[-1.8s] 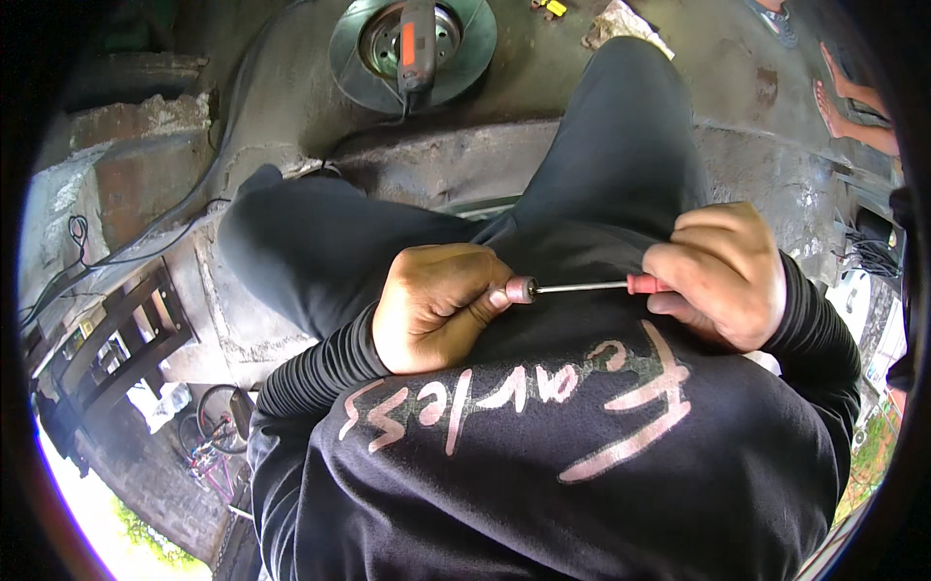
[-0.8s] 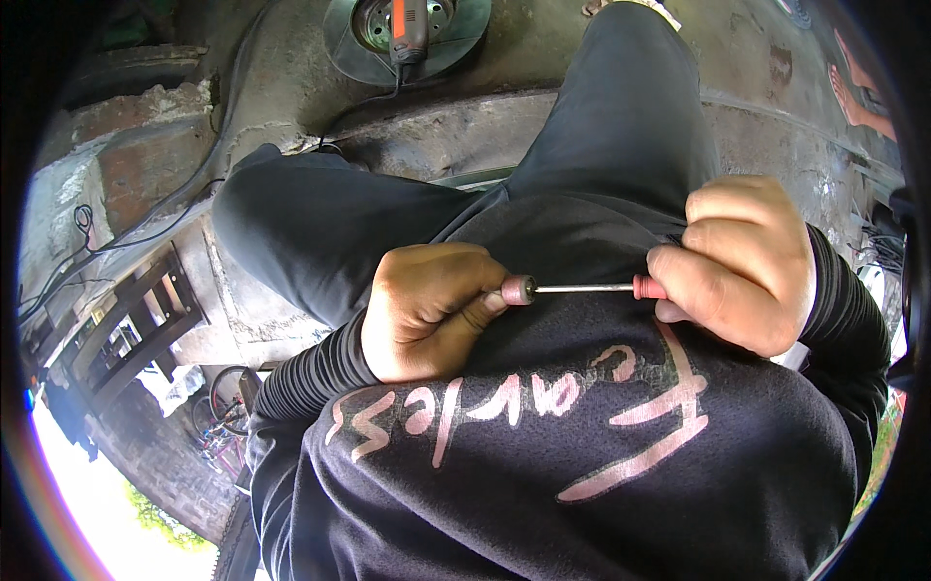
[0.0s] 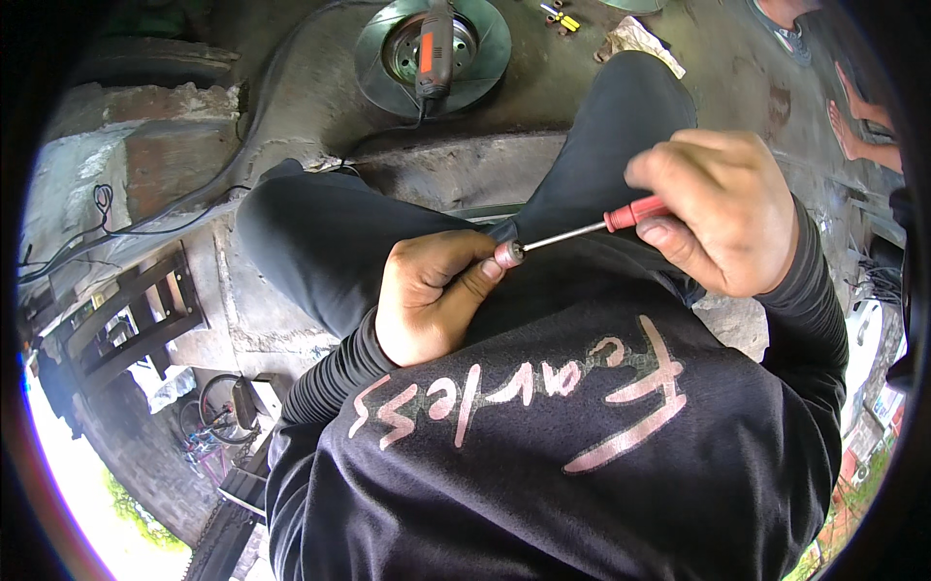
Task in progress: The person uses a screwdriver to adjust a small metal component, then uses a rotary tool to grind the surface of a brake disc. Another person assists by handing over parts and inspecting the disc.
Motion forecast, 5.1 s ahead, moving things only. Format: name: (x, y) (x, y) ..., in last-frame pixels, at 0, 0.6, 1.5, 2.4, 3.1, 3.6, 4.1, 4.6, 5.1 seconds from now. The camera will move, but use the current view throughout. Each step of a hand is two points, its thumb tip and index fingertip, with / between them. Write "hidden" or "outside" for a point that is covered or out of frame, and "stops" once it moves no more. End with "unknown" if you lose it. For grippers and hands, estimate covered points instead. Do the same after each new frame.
red-handled screwdriver: (611, 222) (617, 225) (612, 201) (605, 194) (610, 193) (591, 194) (641, 158) (583, 191) (591, 197)
sanding drum mandrel: (514, 253) (526, 263) (518, 240) (518, 234) (519, 234) (517, 230) (513, 214) (518, 212) (525, 215)
reddish sanding sleeve: (506, 256) (521, 266) (512, 243) (512, 237) (512, 237) (511, 233) (506, 217) (511, 215) (520, 219)
left hand: (510, 264)/(510, 265) (520, 275)/(522, 269) (511, 252)/(514, 246) (508, 245)/(510, 243) (511, 241)/(505, 249) (508, 242)/(507, 241) (499, 227)/(506, 228) (498, 229)/(507, 223) (508, 234)/(516, 225)
right hand: (640, 230)/(644, 184) (651, 227)/(643, 204) (650, 207)/(633, 170) (640, 197)/(618, 162) (626, 198)/(617, 175) (618, 199)/(605, 170) (582, 202)/(579, 145) (528, 234)/(521, 200) (537, 237)/(527, 203)

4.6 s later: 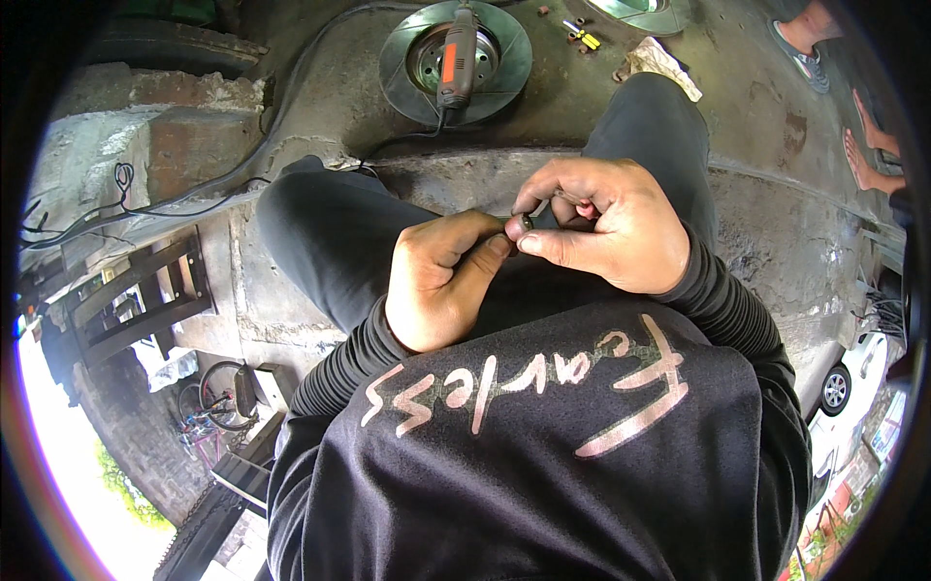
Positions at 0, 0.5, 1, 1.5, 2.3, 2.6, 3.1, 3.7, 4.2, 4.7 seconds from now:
red-handled screwdriver: (586, 209) (593, 215) (585, 229) (642, 170) (587, 168) (580, 178) (582, 182) (585, 192) (599, 209) (600, 204)
reddish sanding sleeve: (516, 228) (525, 232) (531, 233) (590, 167) (556, 191) (553, 211) (547, 217) (545, 222) (553, 230) (555, 228)
left hand: (504, 240)/(512, 236) (513, 246)/(521, 238) (516, 248)/(521, 241) (511, 235)/(517, 244) (508, 217)/(518, 230) (512, 227)/(515, 234) (510, 243)/(503, 240) (511, 248)/(505, 242) (520, 255)/(513, 252) (520, 254)/(516, 245)
right hand: (531, 247)/(526, 214) (539, 250)/(531, 218) (532, 258)/(528, 226) (580, 199)/(579, 163) (564, 187)/(546, 171) (549, 212)/(544, 189) (551, 209)/(543, 196) (551, 207)/(545, 208) (557, 215)/(555, 216) (561, 217)/(554, 212)

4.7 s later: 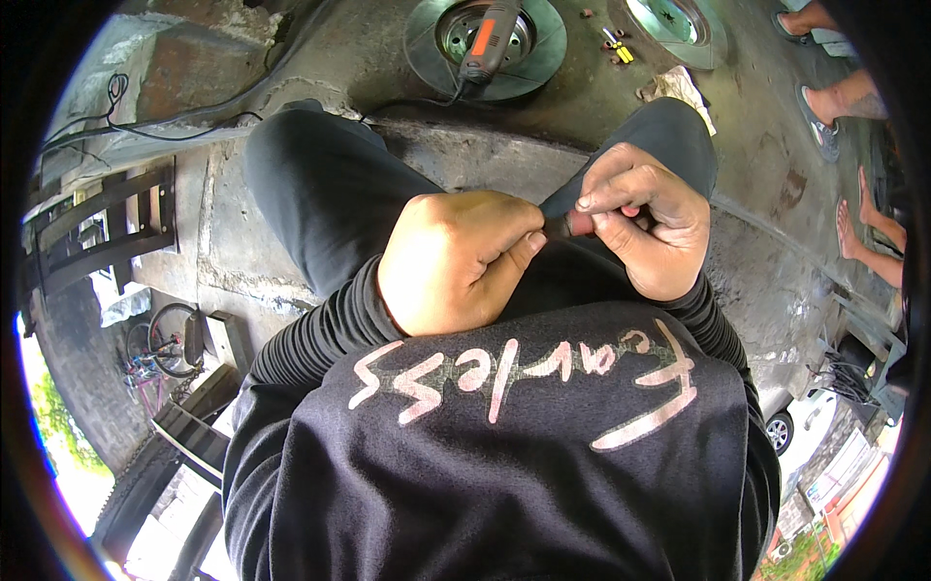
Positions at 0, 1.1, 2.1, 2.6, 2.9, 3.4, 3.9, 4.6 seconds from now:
red-handled screwdriver: (630, 209) (601, 176) (559, 193) (575, 206) (585, 217) (600, 231) (603, 174) (591, 177)
sanding drum mandrel: (556, 228) (537, 183) (502, 149) (540, 183) (558, 201) (569, 207) (575, 159) (561, 183)
reddish sanding sleeve: (579, 222) (557, 168) (526, 203) (555, 214) (555, 214) (555, 216) (563, 175) (545, 191)
left hand: (535, 240)/(534, 231) (521, 202)/(517, 200) (512, 171)/(510, 154) (546, 215)/(551, 188) (555, 233)/(553, 194) (528, 210)/(540, 171) (551, 195)/(563, 187) (536, 212)/(539, 198)
right hand: (586, 213)/(583, 206) (553, 187)/(562, 154) (537, 218)/(540, 157) (550, 220)/(546, 170) (554, 233)/(564, 177) (560, 231)/(567, 185) (571, 191)/(575, 132) (573, 194)/(568, 165)

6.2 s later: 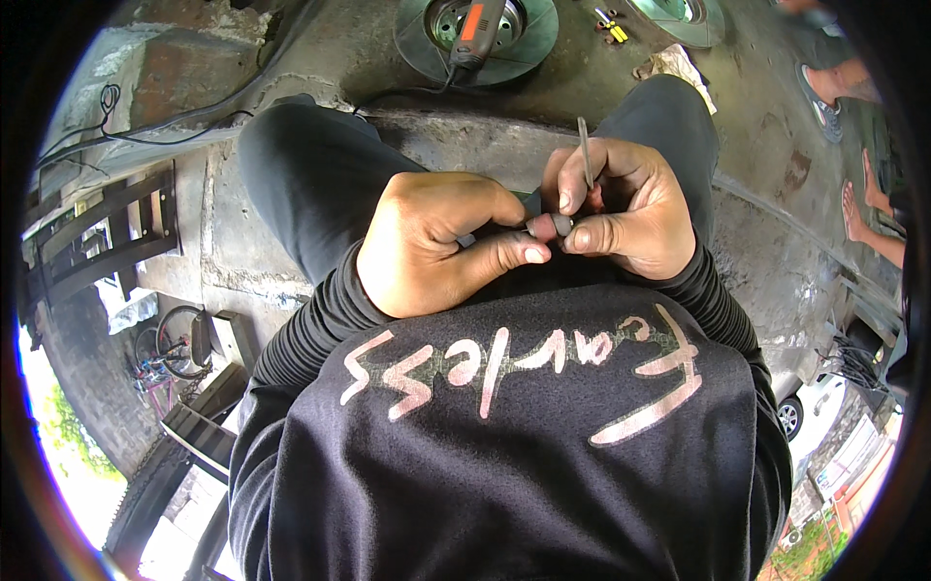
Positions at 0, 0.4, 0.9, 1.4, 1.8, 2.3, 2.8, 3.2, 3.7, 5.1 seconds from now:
red-handled screwdriver: (594, 192) (589, 189) (584, 191) (571, 202) (570, 195) (594, 179) (585, 200) (577, 211) (580, 210) (581, 187)
sanding drum mandrel: (561, 225) (554, 228) (554, 230) (539, 238) (535, 225) (556, 213) (547, 231) (542, 239) (540, 235) (539, 206)
reddish sanding sleeve: (543, 227) (536, 219) (541, 228) (531, 236) (527, 223) (549, 213) (541, 231) (534, 239) (532, 233) (532, 204)
left hand: (534, 254)/(519, 225) (530, 240)/(526, 211) (538, 256)/(526, 216) (532, 263)/(518, 229) (526, 253)/(513, 218) (521, 228)/(517, 208) (519, 239)/(512, 219) (517, 253)/(510, 226) (518, 241)/(505, 222) (506, 199)/(503, 175)
right hand: (560, 244)/(571, 198) (560, 236)/(556, 203) (545, 230)/(548, 202) (529, 239)/(542, 219) (529, 228)/(544, 215) (564, 206)/(557, 192) (552, 226)/(545, 216) (551, 233)/(528, 217) (551, 229)/(524, 223) (545, 208)/(521, 185)

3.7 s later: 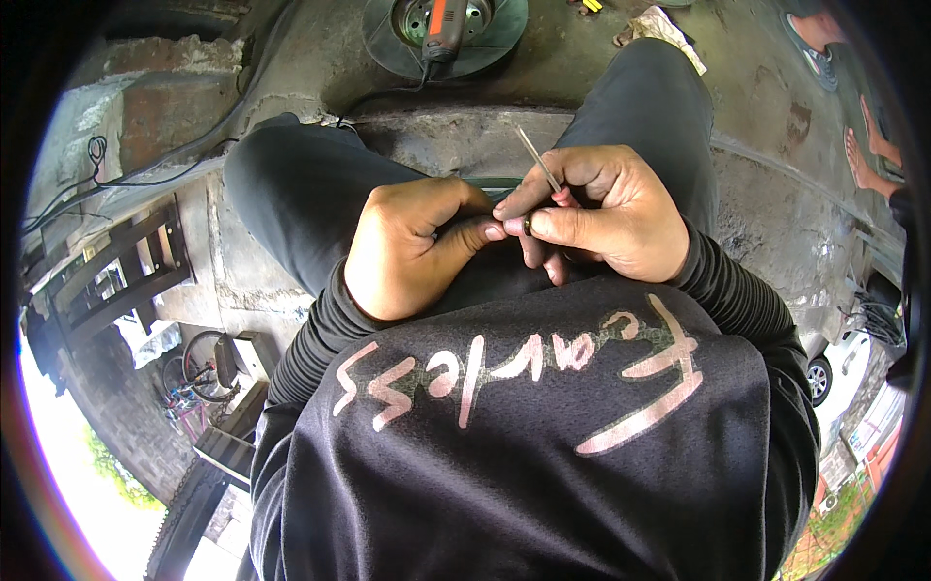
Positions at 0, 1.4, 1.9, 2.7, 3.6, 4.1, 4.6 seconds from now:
red-handled screwdriver: (560, 193) (559, 169) (536, 158) (559, 164) (569, 185) (575, 146) (580, 114)
sanding drum mandrel: (524, 225) (517, 195) (510, 175) (514, 189) (520, 208) (520, 158) (493, 118)
reddish sanding sleeve: (515, 225) (510, 194) (504, 172) (498, 195) (506, 211) (525, 159) (493, 124)
left hand: (504, 235)/(488, 216) (485, 193)/(477, 168) (490, 177)/(484, 147) (481, 197)/(502, 173) (488, 210)/(509, 192) (513, 192)/(520, 135) (507, 143)/(502, 118)
right hand: (532, 219)/(502, 216) (524, 196)/(495, 176) (519, 181)/(532, 162) (520, 186)/(529, 162) (534, 202)/(546, 187) (533, 166)/(528, 161) (578, 128)/(551, 94)

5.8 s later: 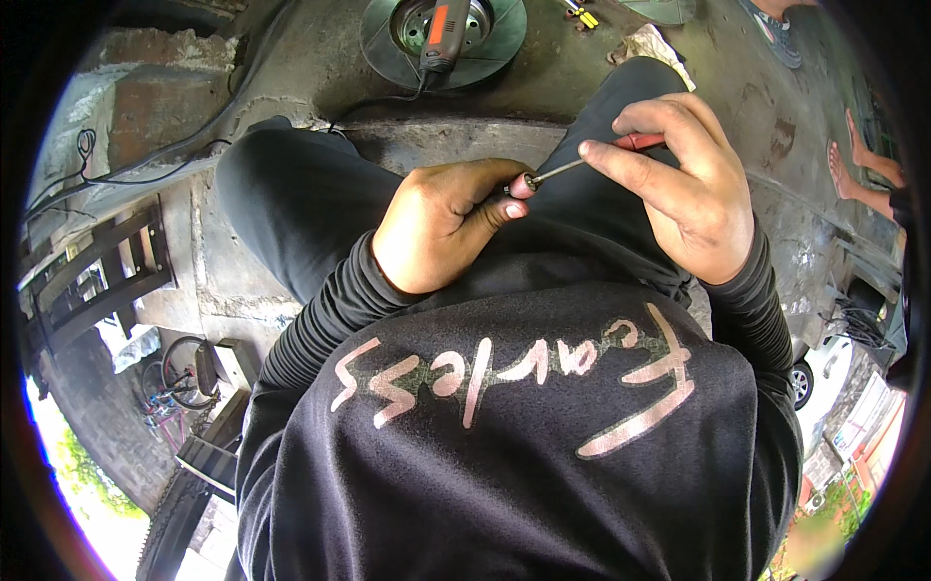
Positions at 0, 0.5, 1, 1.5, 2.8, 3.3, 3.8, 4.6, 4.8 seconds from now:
red-handled screwdriver: (614, 145) (613, 154) (619, 174) (615, 172) (608, 168) (606, 171) (604, 169) (607, 186) (610, 190)
sanding drum mandrel: (528, 183) (529, 191) (534, 204) (533, 199) (527, 198) (528, 204) (523, 200) (530, 224) (532, 229)
reddish sanding sleeve: (521, 187) (522, 195) (527, 206) (526, 203) (520, 202) (521, 208) (516, 204) (523, 227) (525, 232)
left hand: (525, 210)/(522, 175) (525, 216)/(521, 180) (526, 227)/(526, 192) (526, 225)/(524, 193) (519, 225)/(518, 193) (524, 229)/(521, 198) (521, 227)/(516, 197) (512, 246)/(522, 224) (521, 251)/(525, 222)
right hand: (643, 172)/(599, 147) (638, 180)/(599, 153) (659, 149)/(639, 108) (650, 147)/(638, 93) (638, 154)/(618, 86) (629, 162)/(605, 108) (622, 160)/(600, 99) (620, 181)/(602, 150) (621, 180)/(606, 153)

